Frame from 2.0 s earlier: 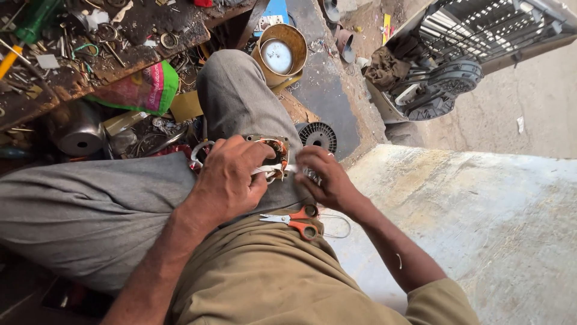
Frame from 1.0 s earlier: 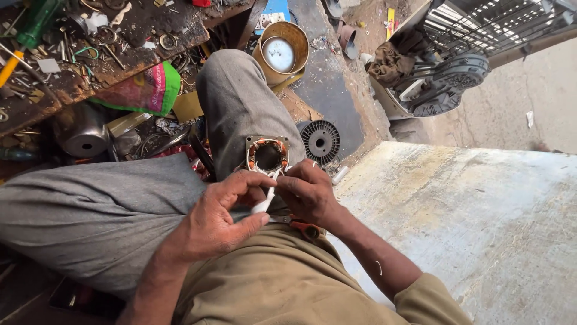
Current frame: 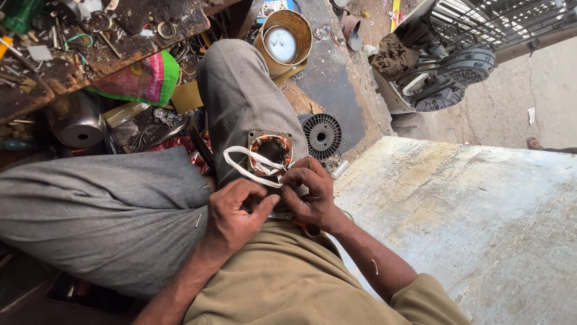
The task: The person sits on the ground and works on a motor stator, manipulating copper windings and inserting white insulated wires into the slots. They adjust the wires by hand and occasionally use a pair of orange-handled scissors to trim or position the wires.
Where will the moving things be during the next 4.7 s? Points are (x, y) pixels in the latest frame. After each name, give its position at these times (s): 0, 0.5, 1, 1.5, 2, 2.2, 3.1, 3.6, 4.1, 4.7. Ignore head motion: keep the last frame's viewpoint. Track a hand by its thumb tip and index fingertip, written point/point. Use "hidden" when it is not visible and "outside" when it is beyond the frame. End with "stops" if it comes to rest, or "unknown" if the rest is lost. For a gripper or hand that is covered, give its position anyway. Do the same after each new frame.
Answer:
left hand: (274, 196)/(262, 194) (272, 190)/(264, 186) (281, 194)/(265, 178) (268, 189)/(261, 176) (270, 190)/(257, 174) (266, 188)/(254, 172) (273, 198)/(271, 182) (267, 195)/(266, 178) (272, 197)/(275, 186) (273, 197)/(268, 188)
right hand: (284, 187)/(285, 179) (283, 191)/(283, 178) (276, 193)/(280, 179) (281, 191)/(282, 184) (280, 189)/(285, 184) (292, 184)/(295, 175) (284, 187)/(281, 179) (284, 189)/(288, 181) (289, 191)/(288, 183) (276, 185)/(277, 169)

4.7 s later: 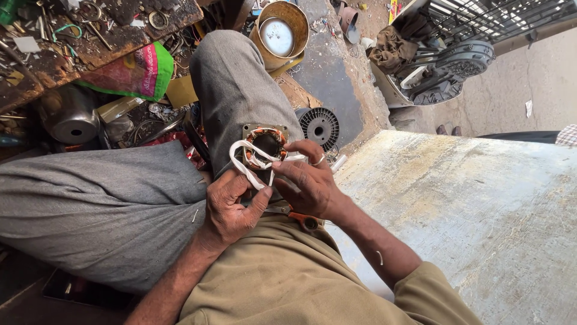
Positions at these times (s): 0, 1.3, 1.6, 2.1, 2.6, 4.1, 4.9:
white cloth binding tape: (248, 167) (252, 147) (251, 147) (251, 132) (261, 133) (285, 176) (247, 181)
left hand: (270, 191)/(265, 182) (279, 175)/(270, 163) (277, 175)/(267, 166) (267, 154)/(259, 146) (268, 168)/(267, 159) (266, 167)/(265, 159) (254, 177)/(261, 161)
right hand: (274, 179)/(274, 163) (284, 170)/(285, 153) (277, 174)/(279, 165) (278, 170)/(278, 162) (277, 170)/(273, 159) (303, 196)/(308, 195) (313, 233)/(307, 231)

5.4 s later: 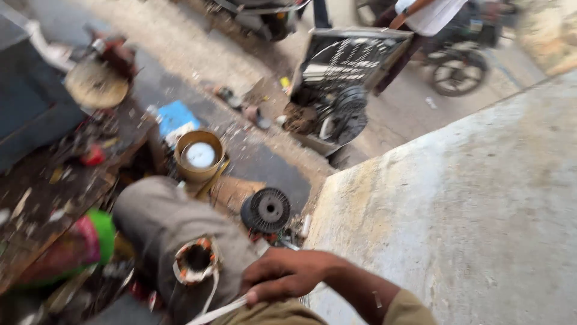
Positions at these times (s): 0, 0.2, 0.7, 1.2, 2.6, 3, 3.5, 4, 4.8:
motor stator with copper windings: (196, 260) (196, 260) (196, 260) (196, 260) (208, 259) stops
white cloth binding tape: (215, 311) (180, 324) outside outside (219, 274) (219, 276) (225, 272) (229, 267) (226, 264)
left hand: (195, 274)/(200, 254) outside/(232, 298) (233, 324)/(226, 300) (247, 311)/(237, 280) (207, 271)/(207, 264) (206, 274)/(209, 271) (210, 267)/(214, 270) (209, 269)/(201, 257) (237, 319)/(232, 322)
right hand: (251, 304)/(251, 308) outside/(242, 321) (256, 294)/(253, 294) (255, 294)/(249, 291) (246, 273)/(249, 258) (241, 272)/(240, 256) (239, 269)/(240, 260) (275, 242)/(273, 229) (308, 216)/(294, 205)

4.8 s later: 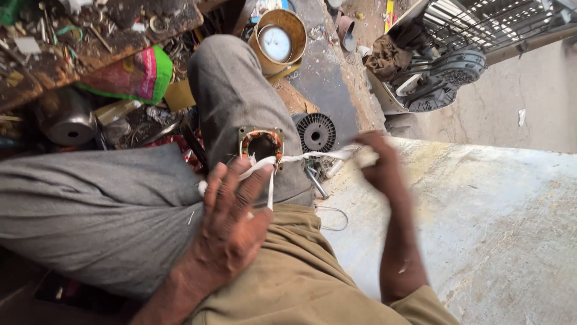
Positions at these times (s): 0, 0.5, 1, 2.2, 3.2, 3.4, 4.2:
white cloth binding tape: (268, 164) (239, 173) (263, 159) (257, 161) stops
left hand: (265, 218)/(261, 218) (228, 205)/(216, 197) (272, 196)/(273, 186) (270, 190)/(267, 180) (268, 187)/(268, 175) stops
right hand: (358, 163)/(353, 146) (279, 189)/(281, 179) (286, 211)/(283, 199) (276, 184)/(280, 182) (276, 184)/(273, 176) (276, 183)/(278, 178) (283, 182)/(286, 178)

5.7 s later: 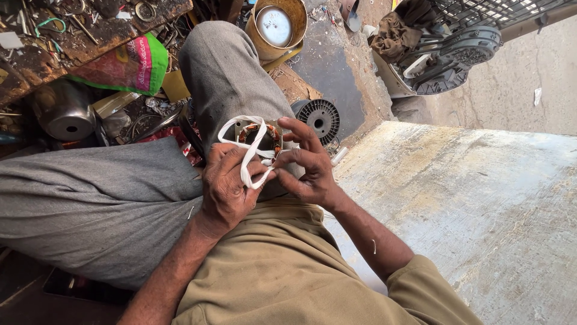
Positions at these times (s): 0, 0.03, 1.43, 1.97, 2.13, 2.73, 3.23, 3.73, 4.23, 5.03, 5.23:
white cloth binding tape: (252, 150) (251, 150) (257, 151) (254, 149) (255, 149) (256, 149) (258, 150) (258, 142) (260, 137) (249, 130) (251, 136)
left hand: (272, 175)/(264, 167) (270, 173)/(264, 166) (268, 180)/(268, 177) (274, 188)/(264, 173) (274, 185)/(268, 173) (279, 194)/(272, 175) (272, 181)/(271, 173) (274, 171)/(263, 160) (265, 166)/(266, 157) (232, 111)/(209, 78) (276, 185)/(266, 161)
right hand: (276, 174)/(277, 167) (276, 172)/(277, 167) (274, 172)/(283, 168) (272, 173)/(276, 168) (272, 174)/(277, 169) (270, 182)/(288, 179) (276, 179)/(277, 168) (281, 169)/(274, 159) (276, 177)/(280, 169) stops

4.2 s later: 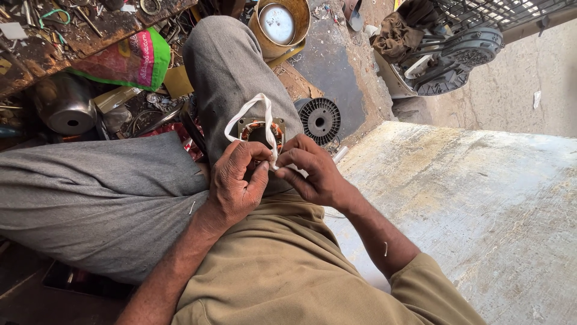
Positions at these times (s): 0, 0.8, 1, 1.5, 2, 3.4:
white cloth binding tape: (262, 134) (252, 125) (254, 132) (247, 145) (247, 147) (254, 154)
left hand: (267, 163)/(268, 154) (236, 106)/(213, 73) (278, 182)/(268, 157) (278, 191)/(269, 175) (270, 185)/(267, 174) (274, 200)/(273, 197)
right hand: (278, 174)/(281, 166) (280, 166)/(282, 162) (280, 169)/(284, 165) (273, 179)/(269, 169) (279, 175)/(284, 174) (279, 178)/(282, 167)

